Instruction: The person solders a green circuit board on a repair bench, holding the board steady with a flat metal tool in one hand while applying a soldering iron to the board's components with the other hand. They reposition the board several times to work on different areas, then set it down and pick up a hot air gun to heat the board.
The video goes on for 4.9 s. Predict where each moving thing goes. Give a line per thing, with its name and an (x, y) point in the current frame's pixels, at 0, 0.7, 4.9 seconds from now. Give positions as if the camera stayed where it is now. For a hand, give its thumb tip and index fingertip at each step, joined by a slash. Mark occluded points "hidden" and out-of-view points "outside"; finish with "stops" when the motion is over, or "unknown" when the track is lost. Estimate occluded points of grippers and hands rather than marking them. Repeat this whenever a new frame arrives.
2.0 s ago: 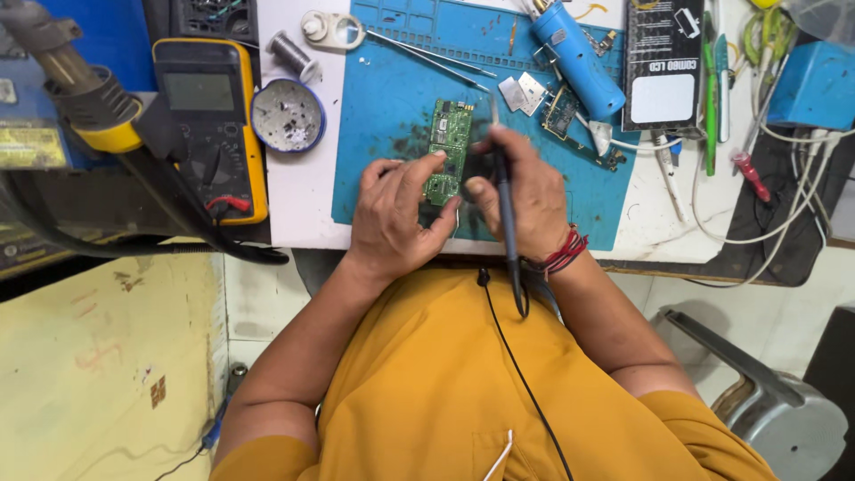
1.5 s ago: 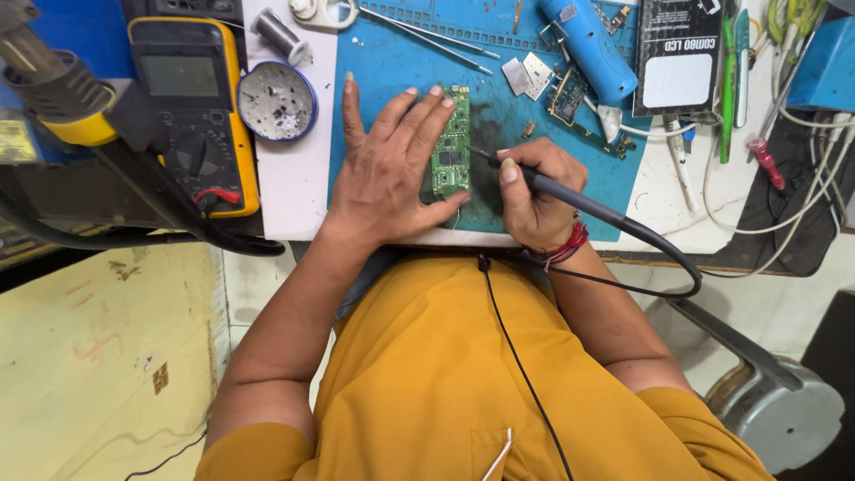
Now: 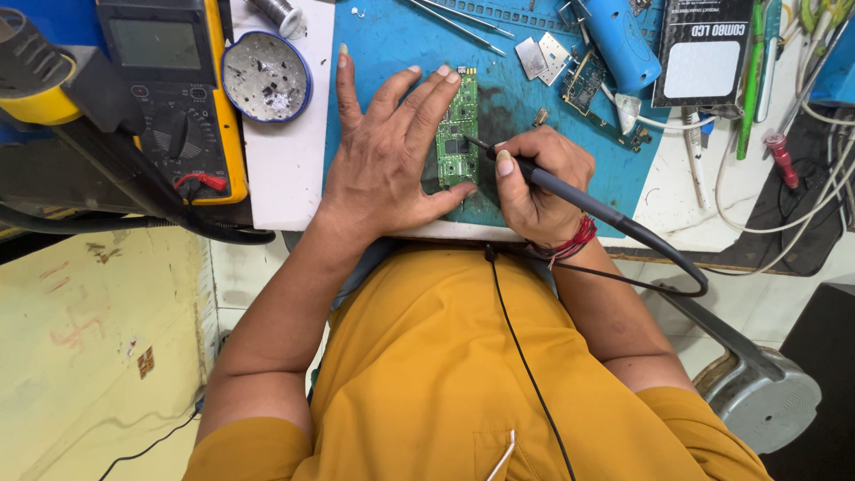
green circuit board: (457, 128) (458, 127) (441, 140)
black and yellow hot air gun: (43, 104) (43, 104) (81, 141)
left hand: (470, 188)/(449, 73) (468, 189)/(450, 73) (209, 192)/(144, 174)
right hand: (503, 149)/(508, 151) (502, 150)/(506, 151) (380, 91)/(393, 86)

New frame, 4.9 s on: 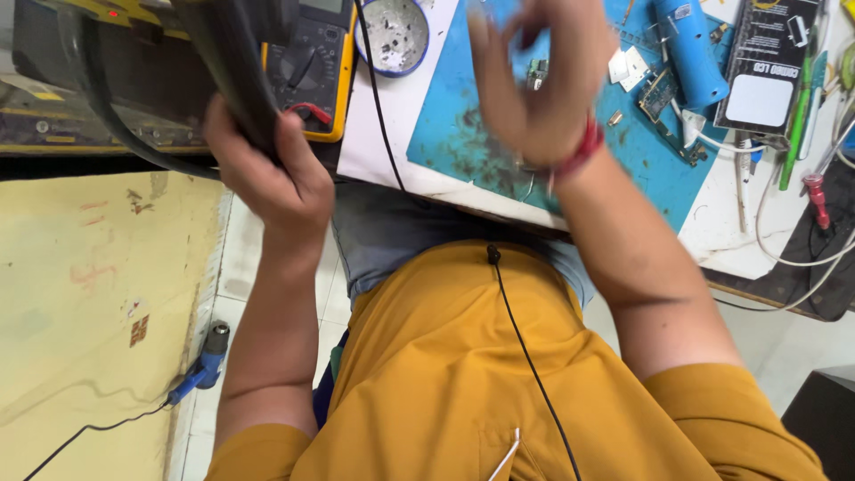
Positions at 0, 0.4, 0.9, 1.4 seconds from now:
black and yellow hot air gun: (224, 47) (566, 135) (589, 160) (586, 161)
left hand: (304, 130)/(249, 102) (451, 234)/(432, 189) (218, 75)/(155, 31) (145, 50)/(56, 16)
right hand: (488, 62)/(512, 51) (501, 188)/(488, 170) (513, 191)/(524, 185) (510, 193)/(522, 187)

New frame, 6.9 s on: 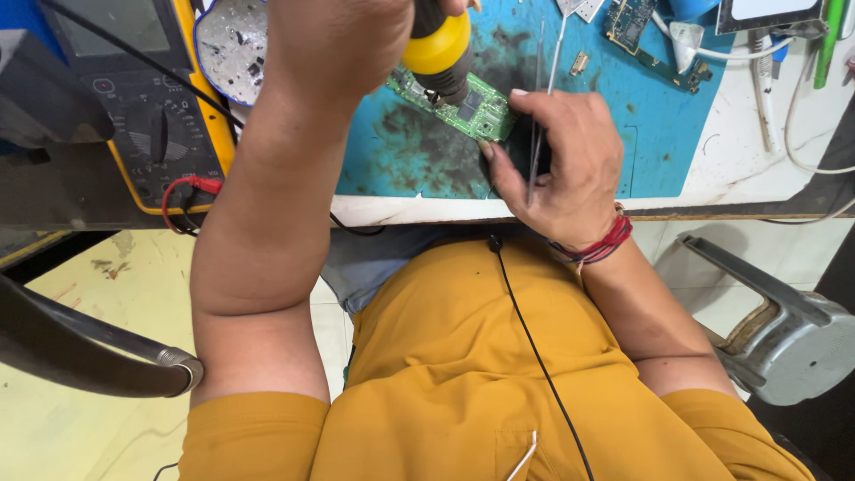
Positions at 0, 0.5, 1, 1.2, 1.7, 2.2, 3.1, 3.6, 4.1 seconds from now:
black and yellow hot air gun: hidden hidden (429, 29) (115, 121) (144, 355) (164, 344) (362, 120) hidden hidden
metal tweezers: (541, 118) (582, 125) (549, 164) (473, 153) (378, 84) (366, 88) (587, 117) (568, 157) (596, 174)
right hand: (496, 144)/(520, 100) (559, 124)/(580, 90) (530, 158)/(553, 142) (464, 159)/(469, 138) (350, 85)/(351, 65) (340, 81)/(334, 64) (550, 111)/(562, 97) (530, 137)/(544, 135) (534, 143)/(553, 145)

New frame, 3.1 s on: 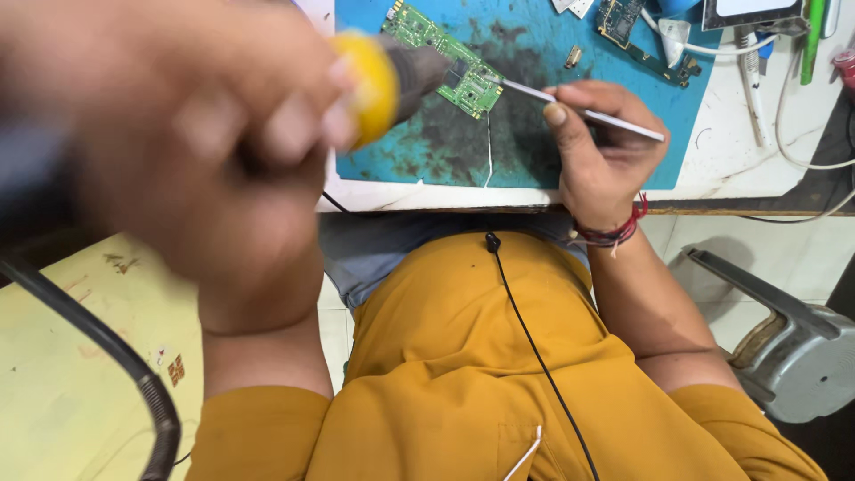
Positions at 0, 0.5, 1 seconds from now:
metal tweezers: (583, 112) (565, 151) (592, 167)
right hand: (547, 107)/(558, 93) (528, 132)/(541, 129) (533, 138)/(550, 140)

